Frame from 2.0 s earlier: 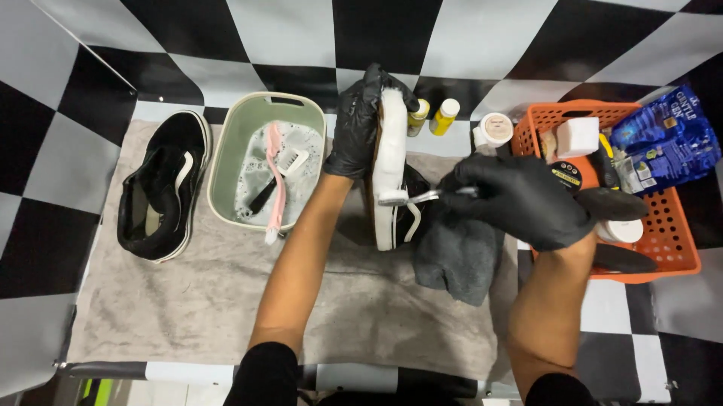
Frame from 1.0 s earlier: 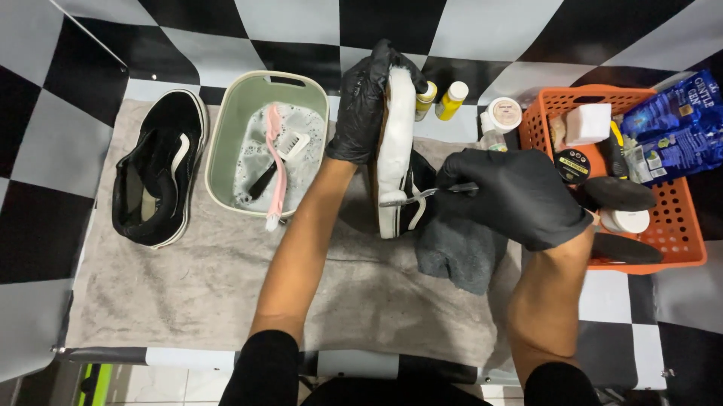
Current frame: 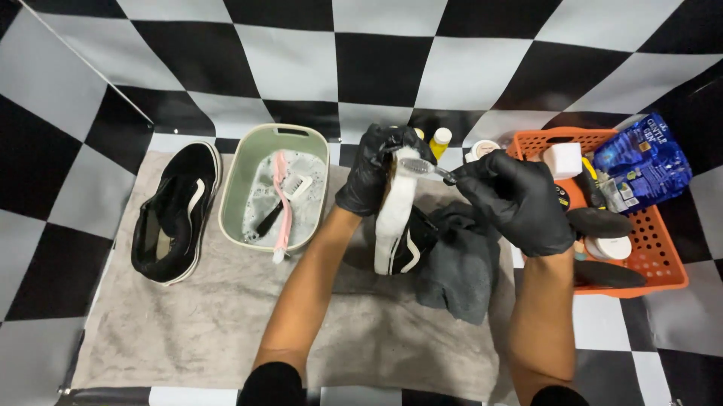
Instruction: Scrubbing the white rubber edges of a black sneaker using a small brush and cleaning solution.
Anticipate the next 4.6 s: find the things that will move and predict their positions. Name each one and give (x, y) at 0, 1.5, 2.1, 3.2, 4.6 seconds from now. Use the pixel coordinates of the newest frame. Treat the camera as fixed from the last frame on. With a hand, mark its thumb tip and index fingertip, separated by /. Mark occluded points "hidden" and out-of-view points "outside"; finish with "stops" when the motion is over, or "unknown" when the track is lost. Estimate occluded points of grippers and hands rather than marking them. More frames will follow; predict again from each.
small clear-handled brush: (438, 173) (444, 180) (433, 196) stops
left hand: (373, 121)/(414, 144) (361, 125)/(411, 125) (364, 123)/(423, 145) (388, 116)/(423, 115) (394, 119)/(424, 111)
right hand: (458, 180)/(467, 181) (459, 178)/(470, 180) (455, 202)/(462, 196) (451, 205)/(464, 198) (447, 203)/(461, 196)

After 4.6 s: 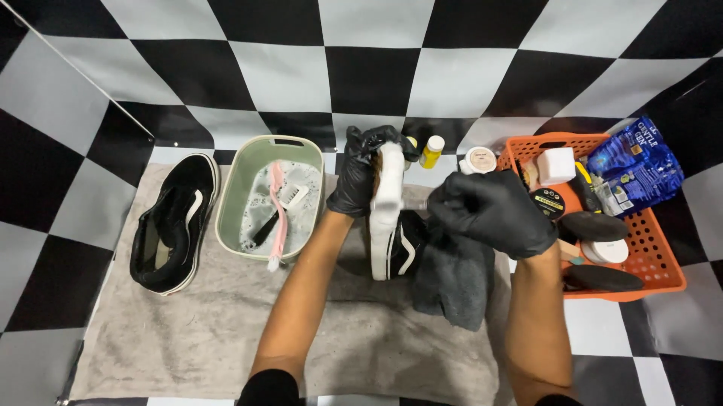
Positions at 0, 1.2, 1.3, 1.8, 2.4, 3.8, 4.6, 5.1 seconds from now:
black sneaker with white sole: (390, 215) (391, 215) (392, 217) (391, 214) (391, 213) (395, 229) (388, 212) (384, 211)
small clear-handled brush: (418, 206) (425, 208) (428, 173) (428, 195) (429, 169) (437, 186) (420, 188) (413, 192)
left hand: (380, 127)/(409, 119) (381, 125)/(408, 110) (383, 123)/(408, 109) (379, 118)/(402, 102) (378, 115)/(398, 98) (373, 137)/(381, 113) (366, 117)/(393, 145) (360, 112)/(386, 150)
right hand: (434, 208)/(447, 201) (438, 213)/(452, 204) (440, 183)/(449, 178) (433, 199)/(448, 198) (440, 173)/(452, 179) (451, 193)/(458, 189) (434, 199)/(446, 192) (419, 194)/(434, 191)

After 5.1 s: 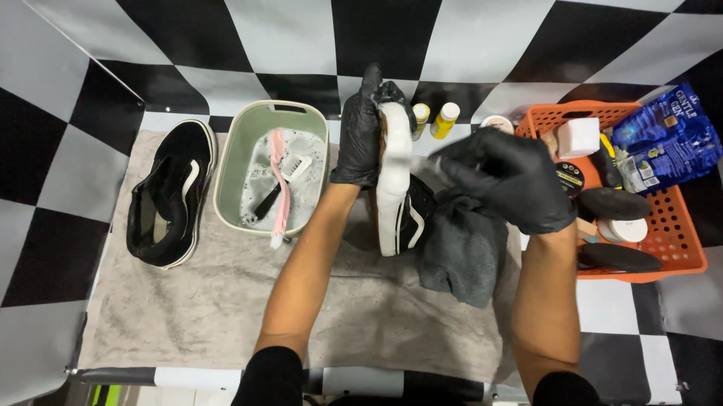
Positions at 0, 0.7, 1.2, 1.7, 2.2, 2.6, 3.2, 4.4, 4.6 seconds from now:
small clear-handled brush: (429, 165) (437, 171) (447, 171) (430, 197) (444, 161) (436, 182) (434, 187) (434, 167) (431, 176)
left hand: (372, 71)/(400, 117) (381, 71)/(413, 141) (375, 70)/(410, 132) (374, 71)/(410, 131) (378, 69)/(412, 127) (373, 70)/(393, 112) (376, 80)/(387, 93) (369, 75)/(411, 120) (370, 74)/(405, 113)
right hand: (436, 167)/(453, 164) (457, 175)/(485, 182) (462, 169)/(495, 184) (456, 197)/(480, 202) (464, 166)/(481, 171) (454, 186)/(487, 193) (459, 187)/(463, 180) (456, 166)/(483, 184) (444, 177)/(470, 184)

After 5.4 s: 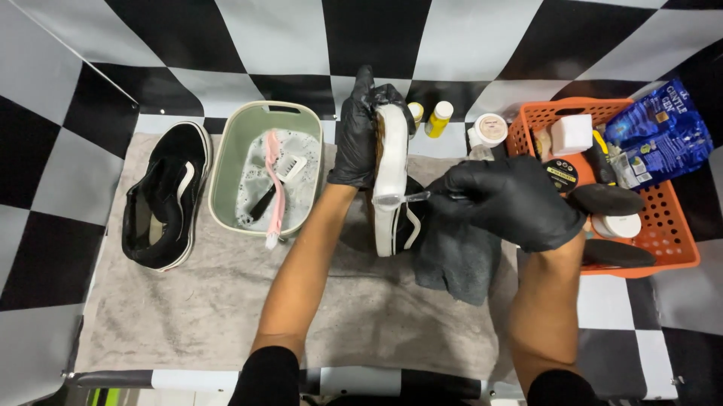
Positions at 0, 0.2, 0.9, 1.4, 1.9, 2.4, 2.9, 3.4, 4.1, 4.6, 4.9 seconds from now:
black sneaker with white sole: (394, 185) (395, 188) (394, 188) (397, 189) (408, 193) (397, 189) (392, 186) stops
small clear-handled brush: (420, 196) (431, 169) (429, 183) (433, 171) (440, 177) (427, 149) (431, 143) (431, 164) (425, 166) (424, 190) (421, 169)
left hand: (361, 76)/(399, 118) (368, 77)/(407, 132) (373, 78)/(398, 115) (378, 74)/(411, 124) (388, 91)/(420, 142) (379, 78)/(411, 128) (377, 70)/(407, 118) (377, 69)/(408, 114) (379, 79)/(406, 116) (381, 76)/(404, 123) (374, 78)/(394, 115)
right hand: (437, 192)/(447, 192) (448, 171)/(472, 188) (439, 184)/(463, 192) (447, 178)/(475, 192) (464, 176)/(485, 182) (434, 159)/(442, 155) (431, 153)/(443, 153) (439, 165)/(450, 168) (435, 172)/(448, 170) (442, 195)/(445, 188) (438, 171)/(448, 173)

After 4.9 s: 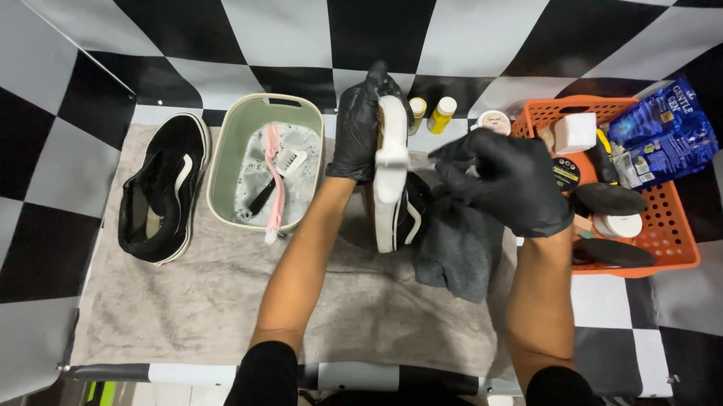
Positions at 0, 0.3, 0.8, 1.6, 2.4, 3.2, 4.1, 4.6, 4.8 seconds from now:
black sneaker with white sole: (394, 179) (392, 179) (393, 180) (392, 189) (387, 192) (380, 192) (386, 190) stops
small clear-handled brush: (425, 165) (419, 188) (421, 192) (418, 188) (413, 182) (398, 184) (413, 154) (411, 156) (407, 176)
left hand: (378, 70)/(398, 108) (376, 68)/(396, 105) (383, 69)/(410, 115) (397, 84)/(427, 122) (393, 76)/(426, 109) (385, 66)/(420, 94) (389, 62)/(425, 85) stops
right hand: (441, 167)/(452, 169) (431, 190)/(446, 187) (432, 193)/(443, 181) (433, 191)/(442, 184) (427, 183)/(442, 178) (404, 193)/(422, 180) (417, 158)/(429, 158) (416, 160)/(426, 157) (417, 178)/(430, 173)

